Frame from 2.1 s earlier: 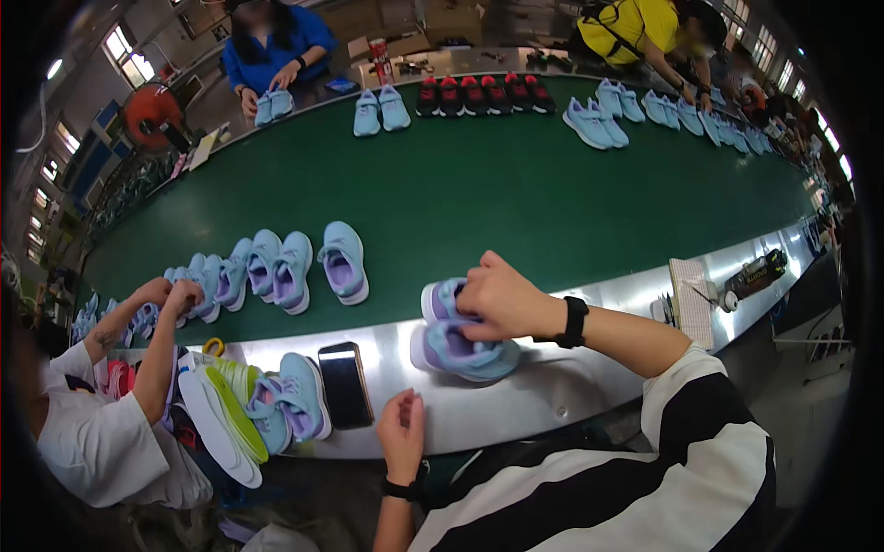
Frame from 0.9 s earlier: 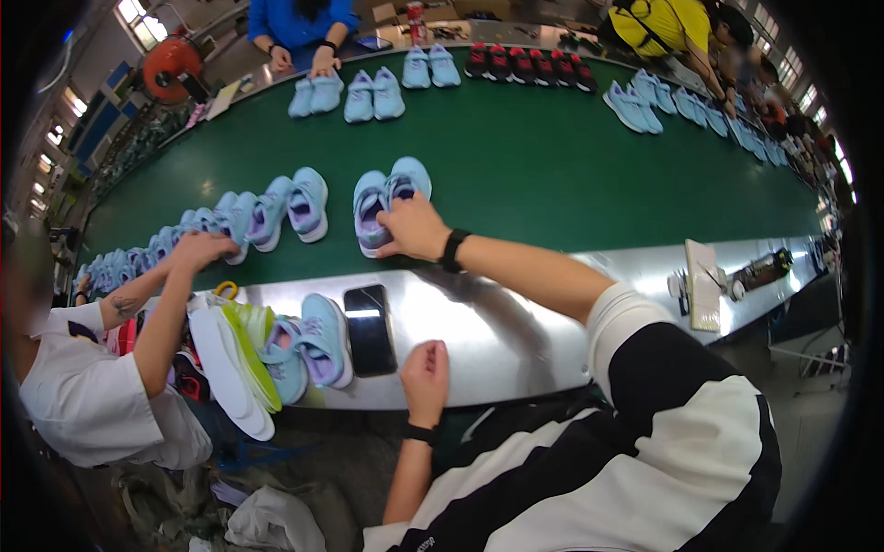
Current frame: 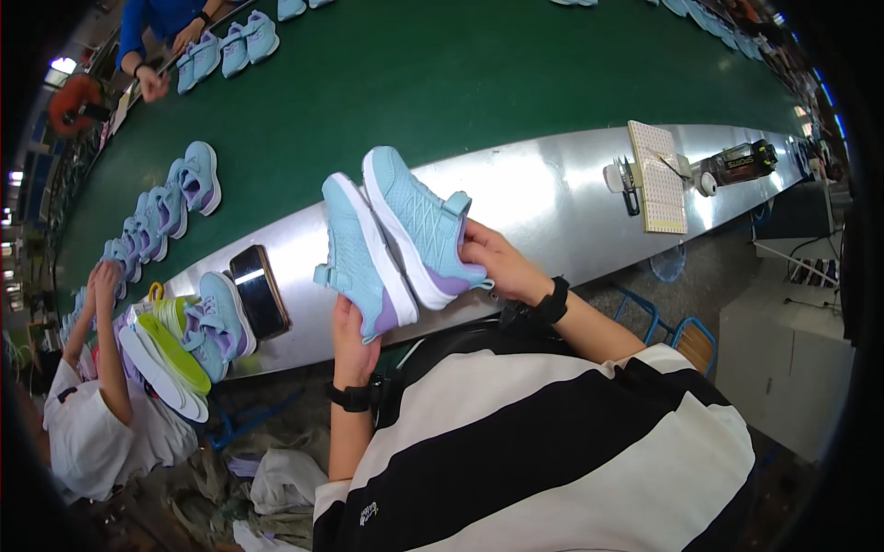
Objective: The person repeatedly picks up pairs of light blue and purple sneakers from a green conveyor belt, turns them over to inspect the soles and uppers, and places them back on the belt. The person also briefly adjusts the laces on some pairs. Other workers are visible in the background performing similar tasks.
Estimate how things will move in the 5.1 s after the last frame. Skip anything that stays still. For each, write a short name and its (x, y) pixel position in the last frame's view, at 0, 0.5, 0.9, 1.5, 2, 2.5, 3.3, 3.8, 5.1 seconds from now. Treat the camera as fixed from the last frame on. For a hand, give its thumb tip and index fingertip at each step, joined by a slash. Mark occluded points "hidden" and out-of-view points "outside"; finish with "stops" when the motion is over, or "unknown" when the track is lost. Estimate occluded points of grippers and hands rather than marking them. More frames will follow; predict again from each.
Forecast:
light blue and purple sneaker: (363, 258) (338, 247) (362, 269) (328, 239) (330, 264) (191, 276) (202, 70) stops
light blue and purple sneaker: (421, 228) (424, 209) (438, 226) (398, 200) (420, 187) (330, 150) (227, 53) stops
light blue and purple sneaker: hidden hidden hidden hidden hidden (119, 238) (159, 210) (204, 154) (422, 204)
light blue and purple sneaker: hidden hidden hidden hidden hidden (138, 229) (197, 194) (258, 123) (467, 183)
left hand: (353, 293)/(354, 267) (354, 306)/(320, 266) (343, 283)/(326, 256) (308, 260)/(335, 235) (343, 284)/(345, 267) (350, 288)/(351, 278) (363, 300)/(364, 289) (346, 294)/(351, 288) (550, 339)/(536, 332)
right hand: (452, 247)/(432, 222) (459, 260)/(444, 205) (455, 227)/(451, 195) (434, 185)/(396, 194) (420, 255)/(398, 253) (259, 204)/(273, 185) (183, 257)/(170, 228) (216, 150)/(220, 122) (384, 183)/(381, 153)

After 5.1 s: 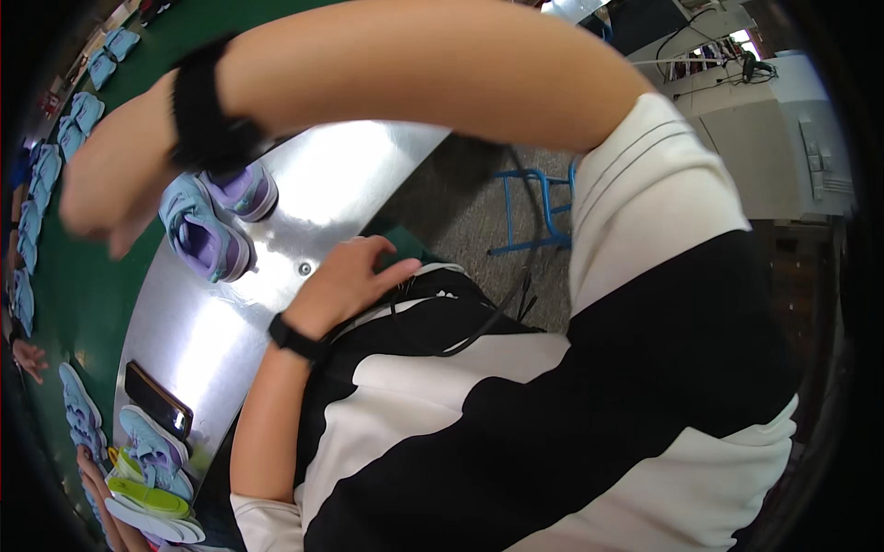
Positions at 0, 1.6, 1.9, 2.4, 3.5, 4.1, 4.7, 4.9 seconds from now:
light blue and purple sneaker: (202, 229) (202, 229) (202, 229) (181, 274) (146, 313) (144, 353) (118, 352) (118, 352)
light blue and purple sneaker: (242, 189) (242, 189) (242, 189) (228, 222) (197, 233) (206, 257) (229, 259) (242, 269)
left hand: (405, 270)/(392, 269) (248, 303)/(247, 298) (204, 263)/(180, 260) (192, 318)/(194, 290) (150, 340)/(157, 302) (158, 384)/(152, 342) (162, 339)/(146, 327) (150, 306)/(132, 291)
right hand: (122, 252)/(113, 226) (243, 112)/(243, 75) (248, 182)/(269, 143) (247, 232)/(223, 215) (203, 196)/(188, 227) (210, 251)/(186, 207) (218, 234)/(204, 228) (219, 243)/(210, 248)

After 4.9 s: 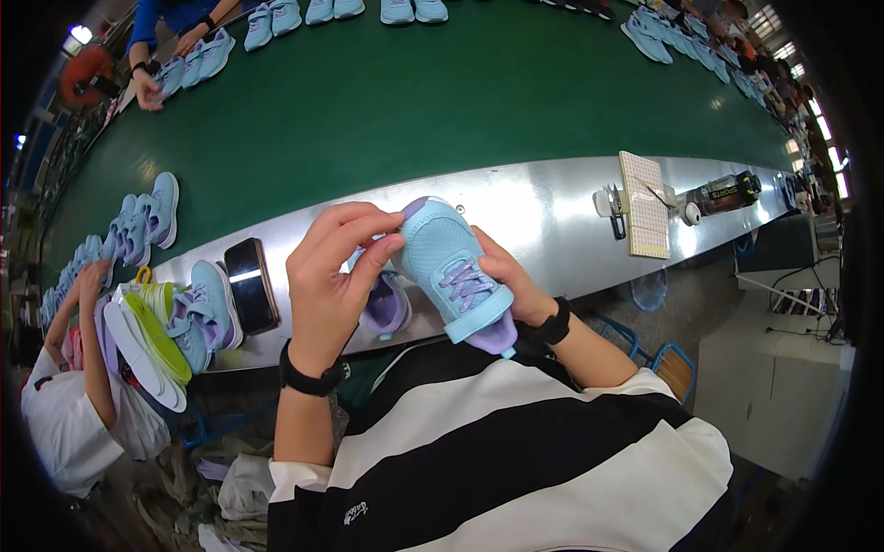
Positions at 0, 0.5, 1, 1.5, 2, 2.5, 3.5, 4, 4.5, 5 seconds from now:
light blue and purple sneaker: (385, 297) (385, 297) (385, 297) (385, 297) (385, 297) (385, 297) (385, 297) (385, 297) (385, 297) (334, 264)
light blue and purple sneaker: (456, 273) (455, 288) (458, 289) (458, 309) (456, 309) (456, 316) (460, 310) (463, 297) (432, 254) (422, 247)
left hand: (393, 245)/(390, 221) (384, 238)/(379, 239) (384, 256)/(378, 245) (370, 279)/(378, 272) (373, 290)/(372, 280) (376, 291)/(372, 283) (361, 290)/(353, 281) (401, 276)/(384, 253) (312, 257)/(305, 253) (342, 288)/(338, 269)
right hand: (478, 252)/(436, 236) (472, 263)/(439, 264) (475, 267)/(442, 258) (471, 292)/(442, 270) (467, 291)/(438, 273) (470, 298)/(439, 278) (474, 289)/(445, 272) (474, 268)/(441, 260) (458, 237)/(460, 213) (415, 268)/(389, 263)

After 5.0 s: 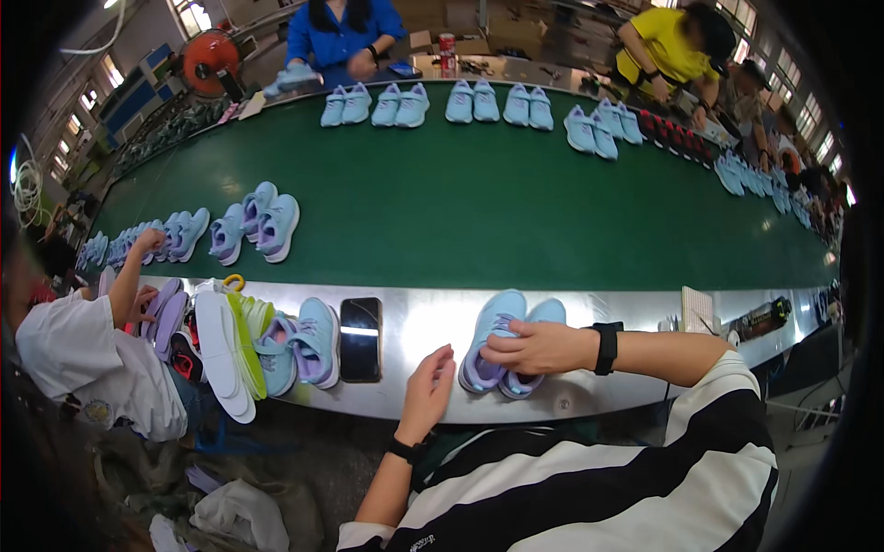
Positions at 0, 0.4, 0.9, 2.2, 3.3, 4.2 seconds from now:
light blue and purple sneaker: (490, 341) (451, 354) (279, 231) (528, 139) (574, 134) hidden
light blue and purple sneaker: (535, 345) (454, 297) (316, 173) (553, 157) (594, 140) hidden
left hand: (451, 364)/(448, 348) (428, 371)/(428, 366) (425, 376)/(425, 373) (396, 394)/(394, 388) (376, 395)/(372, 393) (381, 368)/(382, 368)
right hand: (521, 361)/(500, 353) (477, 330)/(482, 315) (297, 196)/(313, 189) (536, 115)/(544, 116) (569, 143)/(591, 139) (637, 163)/(589, 122)

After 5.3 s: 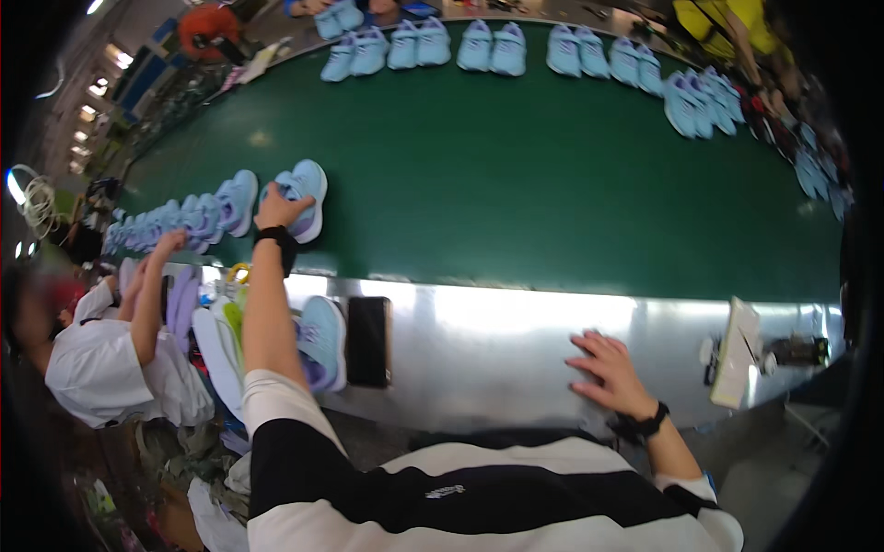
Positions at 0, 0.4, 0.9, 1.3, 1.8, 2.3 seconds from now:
light blue and purple sneaker: (278, 197) (544, 372) (527, 359) (492, 352) (498, 369) (495, 335)
light blue and purple sneaker: (307, 197) (588, 369) (583, 362) (566, 351) (570, 370) (557, 326)
left hand: (313, 203)/(277, 182) (503, 399)/(480, 360) (506, 381)/(506, 352) (470, 386)/(482, 352) (486, 391)/(468, 350) (463, 342)/(495, 330)
right hand: (576, 388)/(572, 363) (576, 383)/(594, 336) (595, 386)/(587, 360) (577, 379)/(568, 337) (574, 390)/(596, 335) (596, 328)/(558, 319)

